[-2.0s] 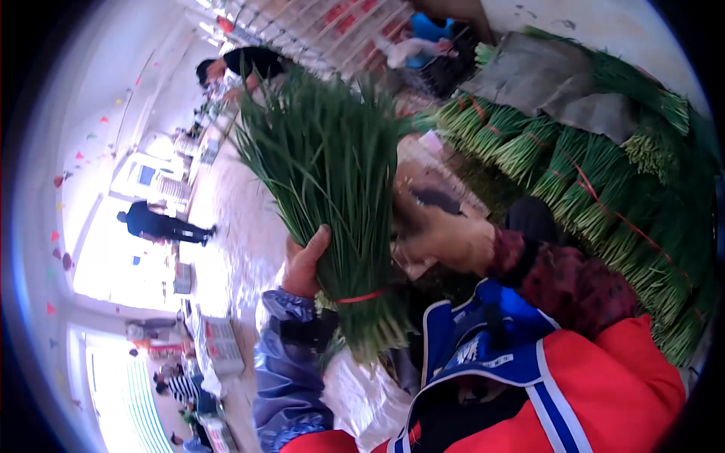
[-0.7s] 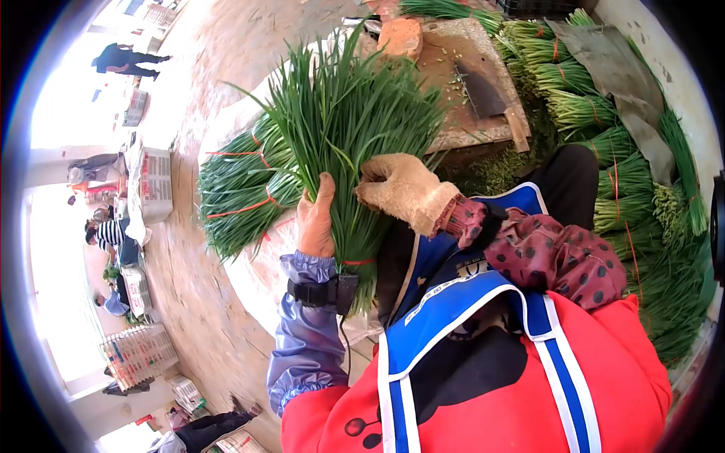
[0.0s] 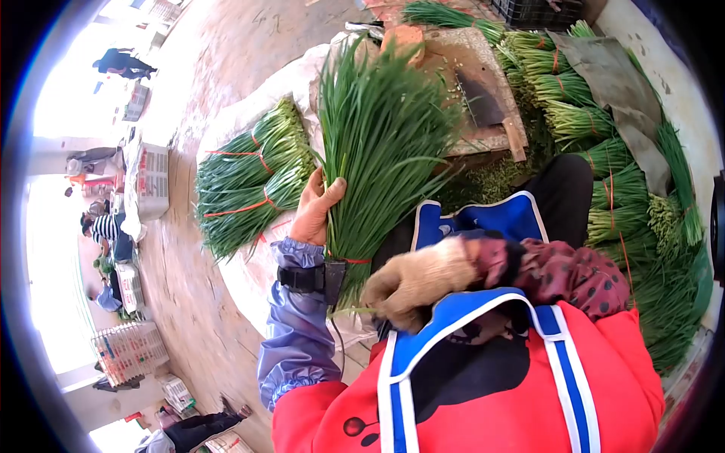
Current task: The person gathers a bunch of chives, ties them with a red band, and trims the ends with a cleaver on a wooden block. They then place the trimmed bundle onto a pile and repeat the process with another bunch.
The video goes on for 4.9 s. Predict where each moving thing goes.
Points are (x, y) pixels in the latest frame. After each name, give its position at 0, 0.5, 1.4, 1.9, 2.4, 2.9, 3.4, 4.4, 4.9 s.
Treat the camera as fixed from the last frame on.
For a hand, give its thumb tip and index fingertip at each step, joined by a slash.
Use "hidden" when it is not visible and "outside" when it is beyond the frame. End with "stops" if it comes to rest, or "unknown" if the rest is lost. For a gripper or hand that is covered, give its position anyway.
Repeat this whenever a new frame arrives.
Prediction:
bunch of green chives tied with a red band: (365, 172) (368, 175) (369, 180) (370, 186) (371, 174) (385, 172) (380, 172) (375, 160) (384, 160)
left hand: (341, 177)/(344, 158) (316, 165)/(339, 154) (362, 251)/(333, 193) (367, 257)/(325, 200) (374, 270)/(323, 217) (382, 268)/(330, 217) (381, 269)/(330, 217) (374, 264)/(324, 217) (370, 262)/(341, 197)
right hand: (390, 306)/(390, 304) (377, 168)/(368, 152) (368, 165)/(372, 155) (375, 205)/(361, 200) (471, 225)/(464, 219) (408, 165)/(399, 146) (397, 164)/(394, 151) (416, 305)/(409, 305) (455, 120)/(453, 109)

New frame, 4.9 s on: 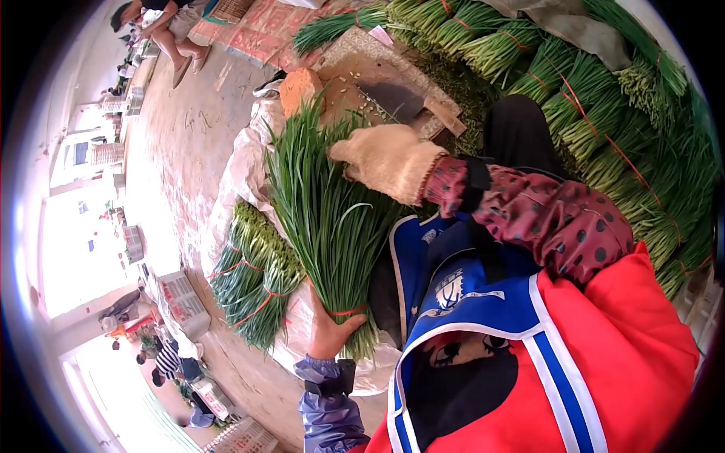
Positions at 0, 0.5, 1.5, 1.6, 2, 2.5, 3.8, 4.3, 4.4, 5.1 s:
bunch of green chives tied with a red band: (328, 224) (327, 229) (341, 221) (342, 226) (333, 226) (321, 236) (322, 237) (320, 237) (324, 234) (331, 232)
left hand: (362, 316)/(313, 274) (362, 316)/(316, 278) (324, 226)/(291, 197) (312, 220)/(296, 205) (297, 228)/(287, 213) (283, 231)/(272, 217) (282, 247)/(277, 229) (296, 244)/(288, 227) (294, 243)/(287, 227) (284, 245)/(274, 226)
right hand: (350, 166)/(345, 155) (341, 242)/(329, 237) (381, 206)/(375, 205) (404, 211)/(394, 207) (425, 186)/(402, 171) (392, 239)/(368, 216) (441, 138)/(433, 109) (351, 254)/(355, 239) (350, 257)/(355, 242) (370, 187)/(368, 169)

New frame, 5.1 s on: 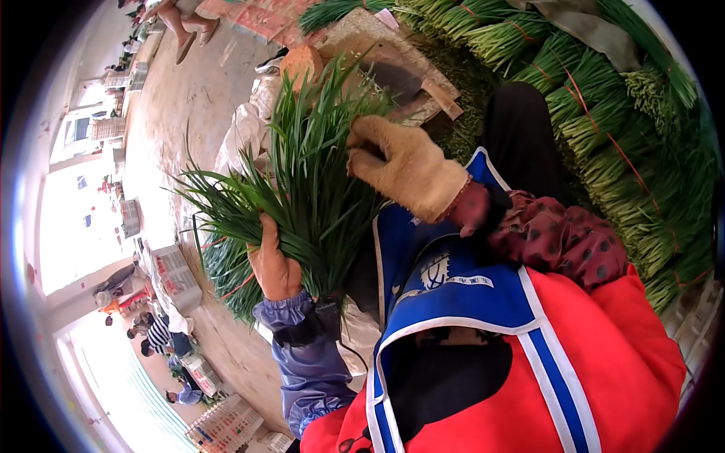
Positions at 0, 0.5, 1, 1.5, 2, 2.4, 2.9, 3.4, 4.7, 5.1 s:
bunch of green chives tied with a red band: (315, 204) (314, 206) (385, 213) (391, 209) (366, 216) (355, 225) (350, 220) (347, 217) (336, 221) (345, 218)
left hand: (267, 213)/(260, 195) (265, 216)/(261, 198) (326, 302)/(312, 252) (352, 215)/(348, 201) (322, 228)/(321, 216) (327, 235)/(321, 222) (314, 229)/(311, 217) (312, 227)/(310, 216) (297, 237)/(294, 222) (307, 232)/(296, 219)
right hand: (353, 157)/(353, 140) (361, 121)/(356, 116) (410, 192)/(407, 194) (409, 146)/(399, 144) (443, 80)/(434, 78) (360, 147)/(363, 143) (390, 193)/(375, 167) (361, 197)/(355, 184) (438, 227)/(433, 216) (405, 190)/(383, 183)

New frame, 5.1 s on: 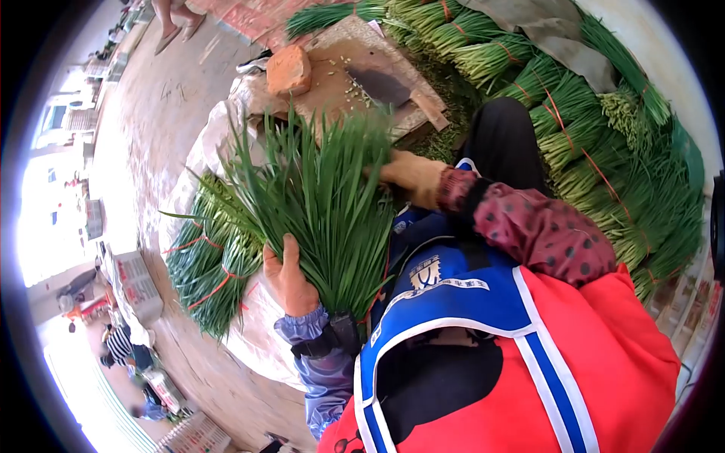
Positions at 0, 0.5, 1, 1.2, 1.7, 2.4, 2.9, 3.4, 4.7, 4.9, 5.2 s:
bunch of green chives tied with a red band: (334, 221) (323, 221) (323, 216) (320, 213) (322, 215) (333, 214) (334, 212) (336, 215) (333, 205) (334, 208) (319, 221)
left hand: (294, 234)/(280, 220) (329, 235)/(289, 203) (304, 223)/(298, 214) (311, 225)/(302, 215) (301, 226)/(295, 214) (318, 232)/(307, 217) (319, 230)/(309, 216) (323, 223)/(313, 208) (305, 217)/(301, 208) (290, 223)/(285, 209) (280, 222)/(274, 210)
right hand: (396, 195)/(373, 186) (326, 164)/(323, 160) (391, 111)/(390, 91) (331, 213)/(329, 187) (406, 65)/(398, 56) (360, 100)/(353, 97) (365, 75)/(359, 63) (358, 180)/(364, 169) (333, 267)/(336, 253) (331, 236)/(309, 203) (351, 199)/(334, 145)

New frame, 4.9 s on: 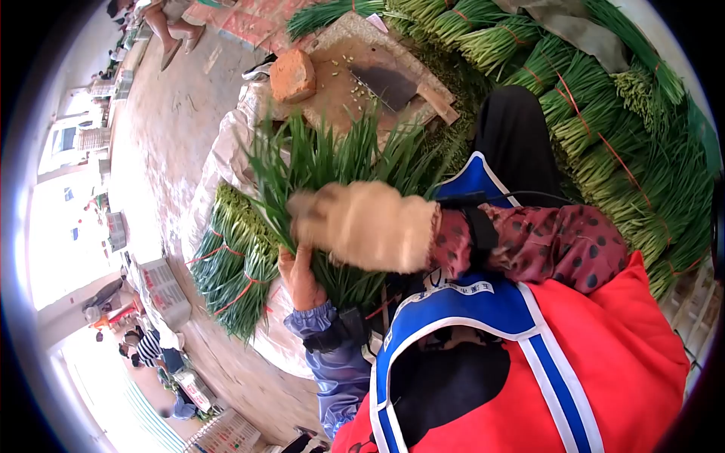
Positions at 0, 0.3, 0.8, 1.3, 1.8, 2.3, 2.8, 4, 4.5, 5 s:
bunch of green chives tied with a red band: (346, 215) (331, 229) (336, 229) (338, 233) (338, 226) (339, 228) (341, 232) (403, 223) (395, 219) (399, 229)
left hand: (303, 233)/(297, 219) (293, 233)/(287, 221) (290, 235)/(286, 220) (304, 227)/(298, 214) (310, 224)/(305, 213) (299, 224)/(296, 215) (319, 220)/(314, 208) (397, 254)/(370, 219) (390, 247)/(368, 223) (396, 245)/(370, 222)
right hand: (341, 247)/(317, 217) (358, 209)/(336, 157) (371, 197)/(365, 179) (335, 195)/(323, 174) (322, 166)/(320, 155) (358, 222)/(353, 208) (316, 195)/(319, 184) (417, 70)/(408, 72) (436, 195)/(433, 179) (403, 179)/(401, 164)

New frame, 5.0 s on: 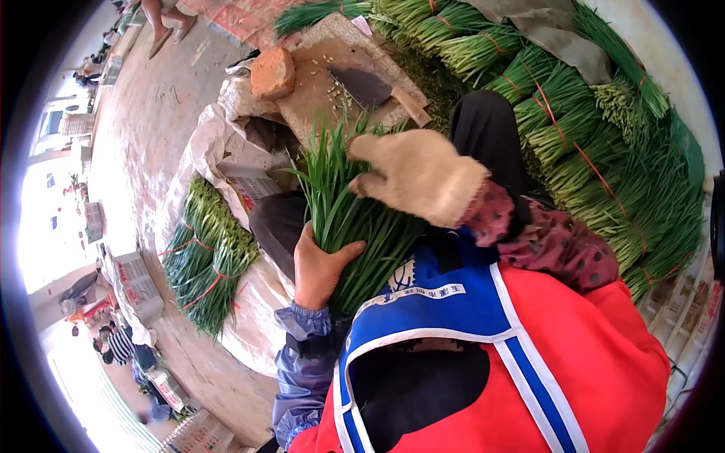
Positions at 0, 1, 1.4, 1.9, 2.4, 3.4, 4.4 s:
bunch of green chives tied with a red band: (362, 226) (287, 242) (283, 235) (287, 239) (289, 235) (303, 255) (262, 239)
left hand: (358, 242)/(334, 219) (255, 232)/(251, 221) (248, 234)/(253, 219) (257, 231)/(259, 219) (252, 228)/(255, 218) (206, 279)/(202, 264) (239, 270)/(237, 229)
right hand: (364, 175)/(364, 161) (355, 235)/(329, 209) (347, 148)/(332, 113) (299, 221)/(294, 212) (327, 236)/(336, 215) (359, 246)/(336, 216) (380, 279)/(373, 251)

